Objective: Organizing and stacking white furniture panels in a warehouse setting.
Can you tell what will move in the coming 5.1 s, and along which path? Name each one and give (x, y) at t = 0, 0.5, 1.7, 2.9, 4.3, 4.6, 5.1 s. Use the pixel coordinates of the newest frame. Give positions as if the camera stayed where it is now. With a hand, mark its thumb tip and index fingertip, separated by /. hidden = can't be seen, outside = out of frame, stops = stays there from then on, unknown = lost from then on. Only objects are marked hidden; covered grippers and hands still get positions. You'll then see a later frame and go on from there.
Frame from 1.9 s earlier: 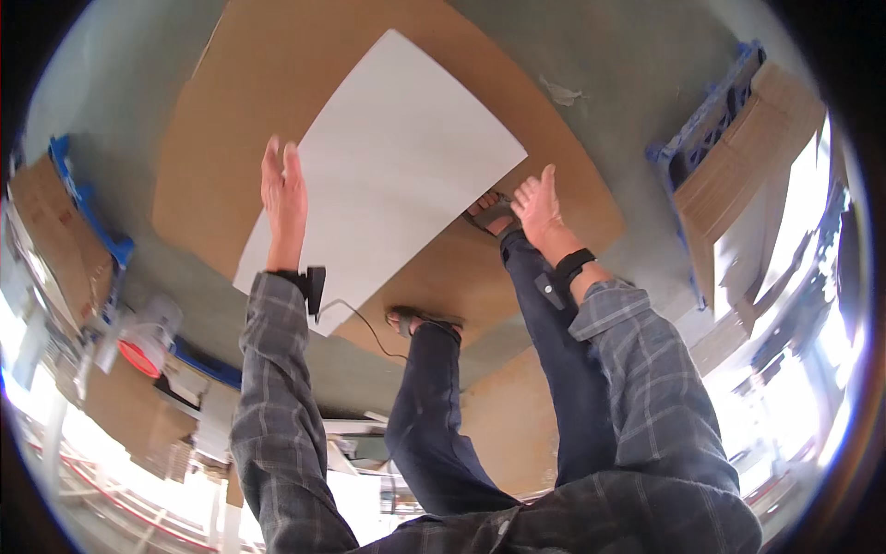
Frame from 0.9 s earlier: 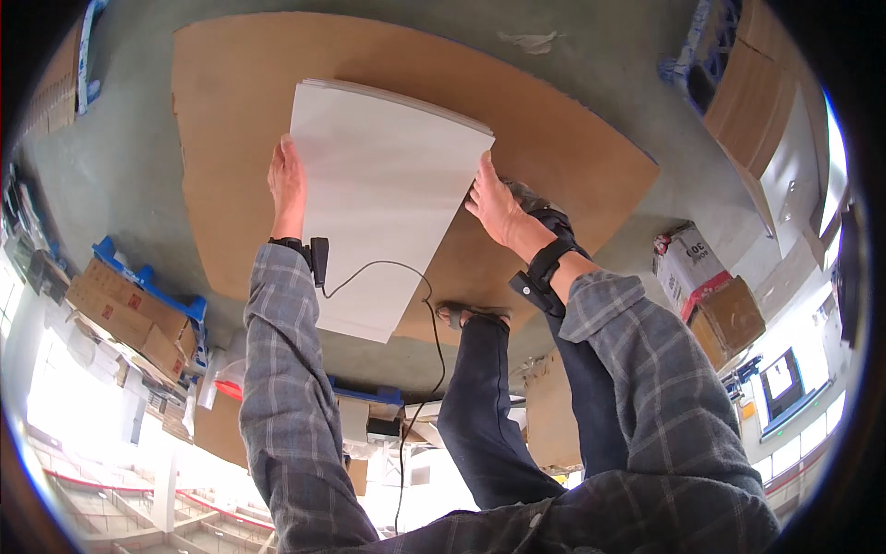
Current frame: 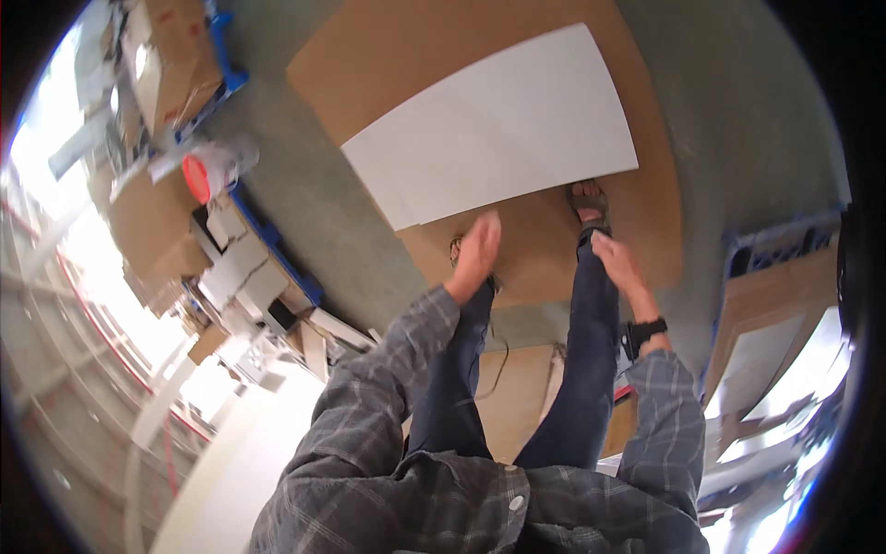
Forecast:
left hand: (497, 229)/(496, 222) (532, 370)/(540, 362) (586, 466)/(581, 468) (579, 485)/(578, 479) (565, 481)/(564, 475) stops
right hand: (597, 242)/(596, 237) (600, 324)/(603, 300) (538, 444)/(541, 434) (552, 478)/(559, 469) (550, 481)/(548, 475) stops

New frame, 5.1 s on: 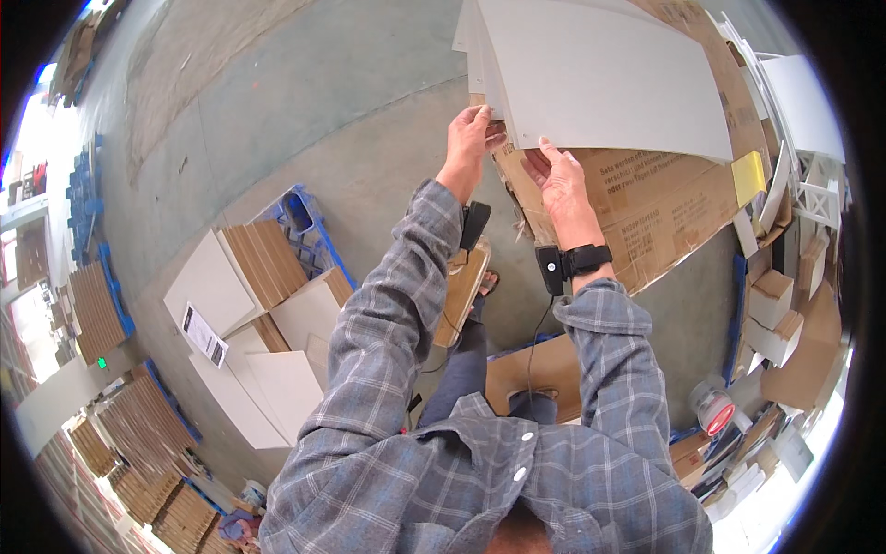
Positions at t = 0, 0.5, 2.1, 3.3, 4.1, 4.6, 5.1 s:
bunch of white panels: (606, 78) (632, 111) (717, 304) (798, 278) (761, 223) (759, 236) (746, 220)
left hand: (486, 106)/(494, 110) (526, 164)/(534, 173) (598, 315)/(597, 305) (663, 94)/(635, 69) outside outside outside
right hand: (542, 139)/(546, 143) (558, 180)/(557, 185) (637, 324)/(634, 325) (727, 330)/(728, 324) (716, 330)/(733, 325) (717, 329)/(729, 335) (699, 319)/(702, 321)

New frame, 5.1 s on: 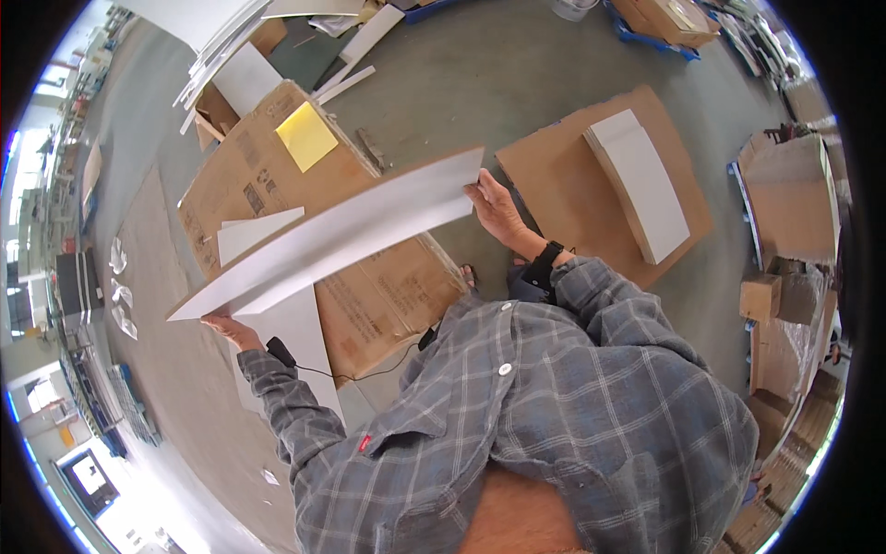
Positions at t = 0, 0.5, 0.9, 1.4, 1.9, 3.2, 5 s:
bunch of white panels: (339, 233) (440, 213) (524, 224) (584, 207) (599, 200) (632, 192) (634, 193)
left hand: (204, 322)/(202, 302) (277, 229)/(279, 229) (390, 165)/(390, 171) (513, 98)/(503, 111) (560, 93)/(549, 103) (608, 122)/(601, 122) (603, 123)/(596, 117)
right hand: (469, 193)/(471, 184) (561, 201)/(556, 202) (619, 256)/(617, 256) (644, 278)/(641, 278) (649, 297)/(646, 299) (664, 263)/(660, 271) (662, 252)/(664, 258)

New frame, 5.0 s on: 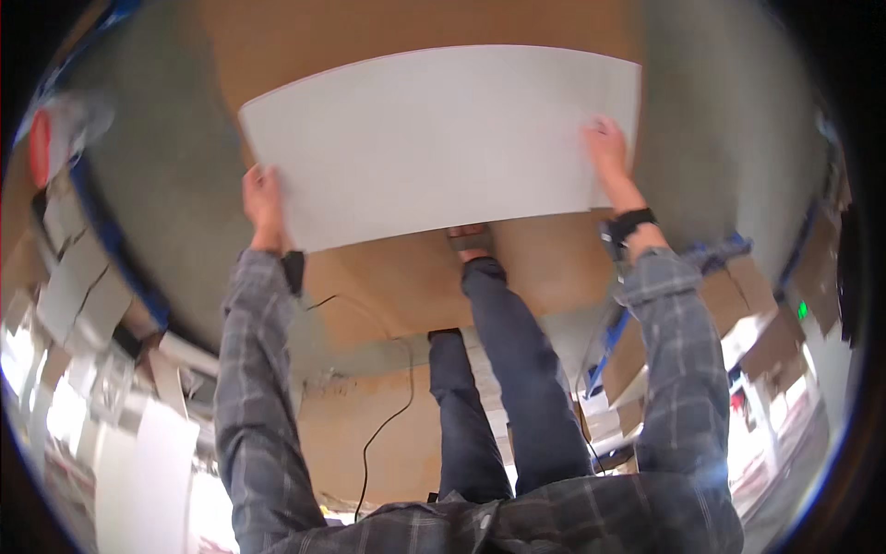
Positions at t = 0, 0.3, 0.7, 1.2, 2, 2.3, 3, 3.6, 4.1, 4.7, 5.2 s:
bunch of white panels: (440, 138) (447, 129) (421, 134) (404, 144) (392, 153) (414, 145) (427, 138) (420, 140) (430, 140) (422, 146) (408, 139)
left hand: (274, 166)/(263, 165) (293, 152)/(287, 150) (272, 167)/(256, 172) (376, 233)/(401, 220) (365, 229)/(392, 212) (314, 255)/(303, 254) (268, 176)/(285, 175) (383, 259)/(389, 249) (488, 198)/(512, 199) (421, 214)/(440, 210) (350, 213)/(368, 196)
right hand: (588, 130)/(600, 119) (625, 117)/(628, 112) (594, 107)/(616, 93) (373, 41)/(389, 34) (375, 30)/(384, 21) (555, 48)/(555, 51) (614, 121)/(606, 133) (609, 40)/(608, 33) (551, 30)/(564, 38) (505, 25)/(512, 32) (377, 15)/(383, 54)

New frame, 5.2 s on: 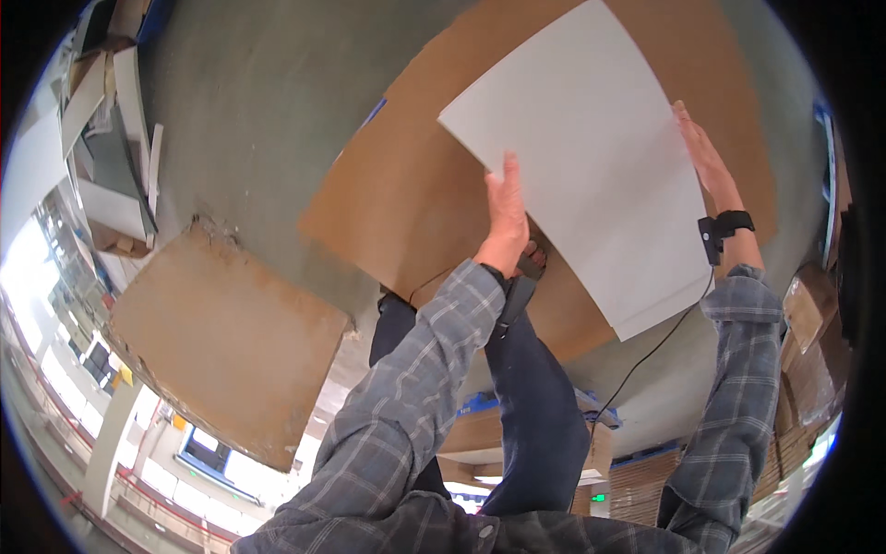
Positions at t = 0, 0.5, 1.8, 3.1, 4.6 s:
bunch of white panels: (602, 166) (601, 195) stops
left hand: (520, 154)/(521, 151) (498, 154)/(489, 165) (576, 185)/(554, 196) (521, 277)/(534, 272) (417, 433)/(424, 420)
right hand: (704, 111)/(666, 116) (698, 213)/(680, 190) (510, 441)/(524, 394) (522, 412)/(532, 381) (444, 407)/(450, 370)

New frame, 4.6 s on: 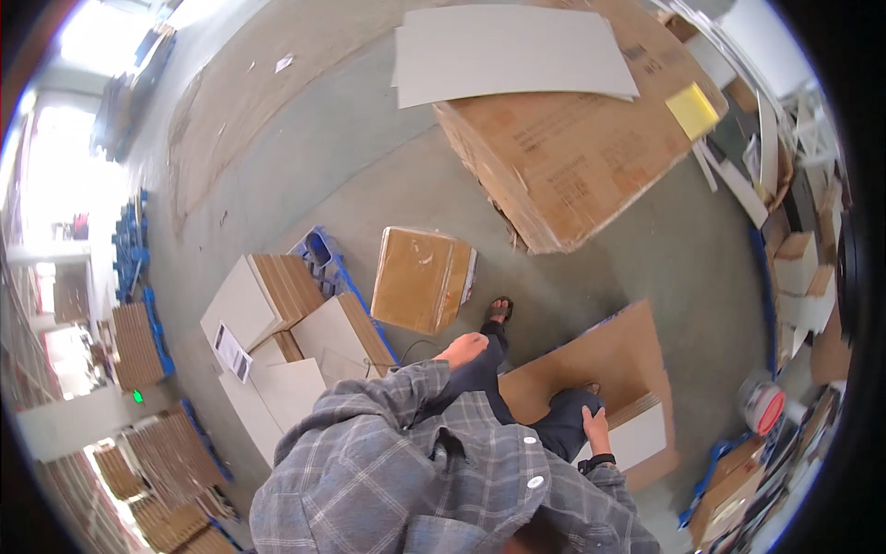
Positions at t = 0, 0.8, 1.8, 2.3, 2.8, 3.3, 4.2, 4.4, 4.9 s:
thin stack of white panels: (515, 51) (515, 51) (508, 47) (514, 58) (521, 69) stops
left hand: (486, 344)/(486, 343) (387, 149)/(390, 152) (384, 85)/(386, 89) (423, 100)/(422, 99) (484, 140)/(476, 138) (463, 271)/(467, 271) (470, 301)/(475, 301) (462, 305)/(468, 311) (395, 298)/(398, 299)
right hand: (585, 407)/(601, 407) (575, 203)/(572, 201) (578, 201)/(575, 209) (589, 198)/(585, 203) (586, 189)/(583, 197) (585, 175)/(587, 188) (581, 170)/(585, 183) (578, 170)/(582, 183) (533, 168)/(532, 177)

